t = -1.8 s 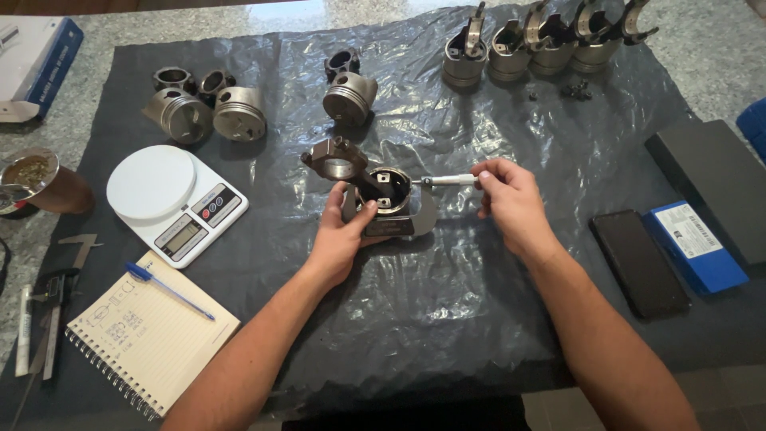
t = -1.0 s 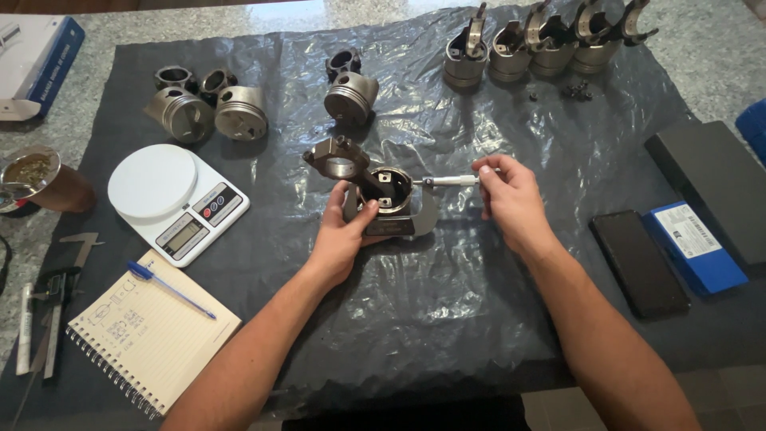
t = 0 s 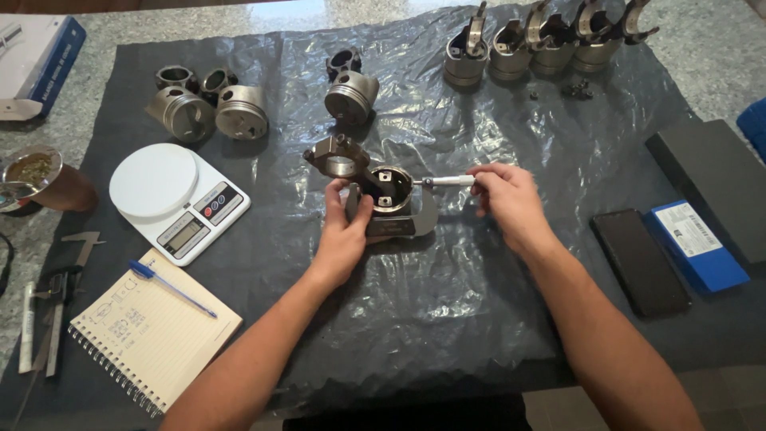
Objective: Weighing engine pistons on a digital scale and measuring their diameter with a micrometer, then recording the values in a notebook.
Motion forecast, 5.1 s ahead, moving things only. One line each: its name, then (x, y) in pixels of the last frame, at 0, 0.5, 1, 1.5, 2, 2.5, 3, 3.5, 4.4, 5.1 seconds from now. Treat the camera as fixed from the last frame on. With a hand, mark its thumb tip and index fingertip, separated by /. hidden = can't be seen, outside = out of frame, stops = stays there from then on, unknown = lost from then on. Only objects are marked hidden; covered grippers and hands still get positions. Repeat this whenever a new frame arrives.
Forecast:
grey micrometer: (412, 224) (406, 236) (393, 261) (404, 273) (407, 282) stops
blue ballpoint pen: (172, 289) (172, 289) (172, 289) (172, 289) (172, 289) (157, 288) (164, 245) (158, 249) (137, 256) (143, 254)
left hand: (367, 196)/(352, 178) (357, 198)/(349, 187) (351, 210)/(347, 206) (356, 240)/(346, 229) (202, 256)/(191, 241) (102, 353)/(96, 335) (161, 367)/(126, 329) (141, 365)/(104, 344) stops
right hand: (478, 175)/(467, 173) (464, 186)/(466, 186) (452, 221)/(454, 228) (450, 244)/(454, 226) (336, 235)/(345, 216) (180, 319)/(192, 286) (146, 283)/(152, 274) (143, 298)/(138, 290) (133, 308)/(126, 299) (135, 309)/(130, 298)

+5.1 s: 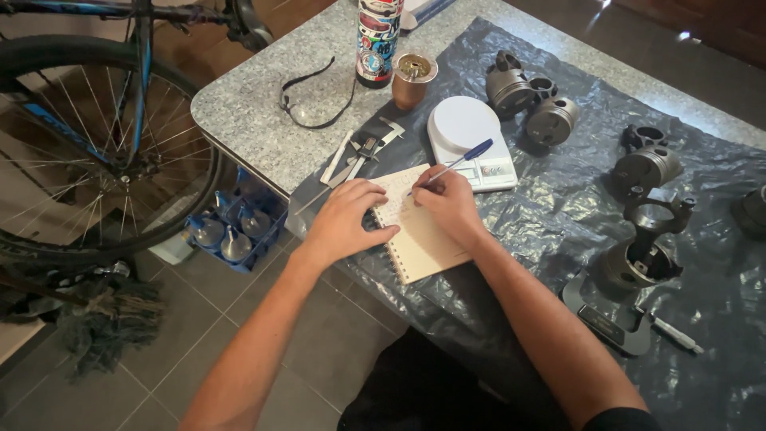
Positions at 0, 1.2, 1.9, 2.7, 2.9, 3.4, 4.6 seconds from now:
blue ballpoint pen: (452, 165) (455, 165) (453, 165) (451, 165) (460, 161) (481, 154) (442, 196)
left hand: (395, 232)/(386, 203) (394, 231)/(386, 202) (393, 231)/(386, 203) (394, 230)/(385, 203) (394, 231)/(385, 203) (384, 204)/(373, 178) (515, 276)/(509, 266)
right hand: (416, 195)/(415, 185) (418, 197)/(417, 186) (422, 192)/(421, 184) (423, 192)/(421, 183) (427, 191)/(424, 181) (449, 195)/(459, 170) (696, 261)/(680, 276)

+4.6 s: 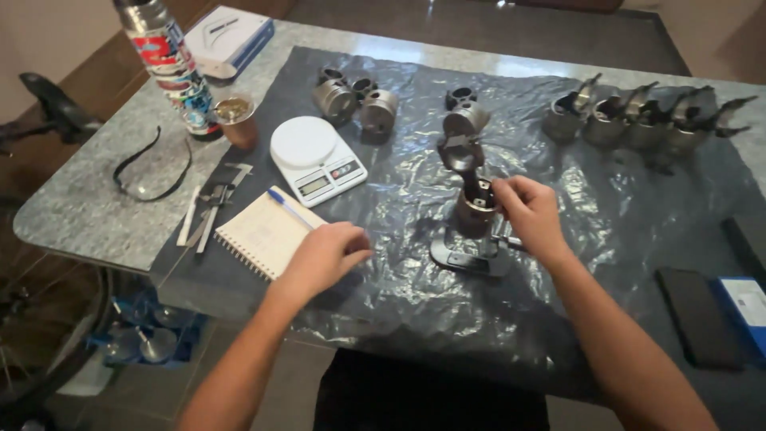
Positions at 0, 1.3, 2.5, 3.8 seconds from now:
grey micrometer: (481, 262) (481, 262) (491, 246) (493, 235)
left hand: (371, 257)/(365, 250) (471, 223)/(466, 191) (465, 219)/(461, 217) (463, 203)/(455, 211)
right hand: (497, 183)/(494, 199) (497, 223)/(502, 186) (531, 225)/(526, 219) (561, 221)/(559, 187)

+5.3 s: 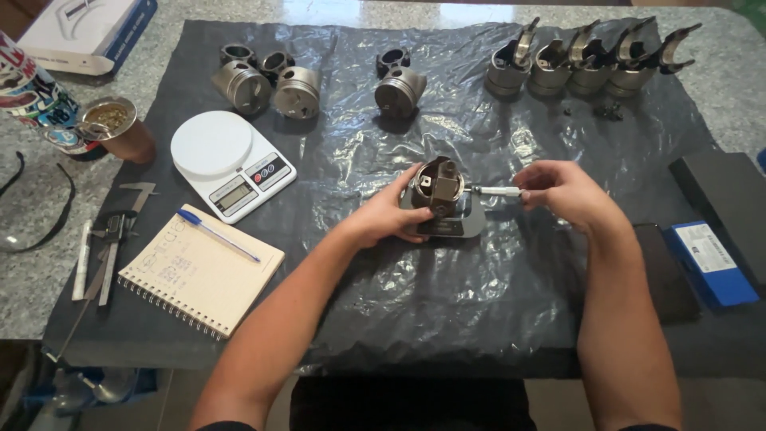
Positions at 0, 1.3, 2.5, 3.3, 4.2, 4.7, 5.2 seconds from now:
left hand: (435, 213)/(421, 163) (407, 185)/(408, 184) (408, 183)/(409, 183) (413, 179)/(409, 186) (412, 177)/(408, 187) (412, 178)/(413, 173) (412, 178)/(419, 170)
right hand: (521, 199)/(517, 180) (519, 193)/(515, 176) (519, 178)/(513, 175) (515, 177)/(512, 176) (517, 189)/(517, 184) (519, 183)/(519, 193) (519, 177)/(516, 195)

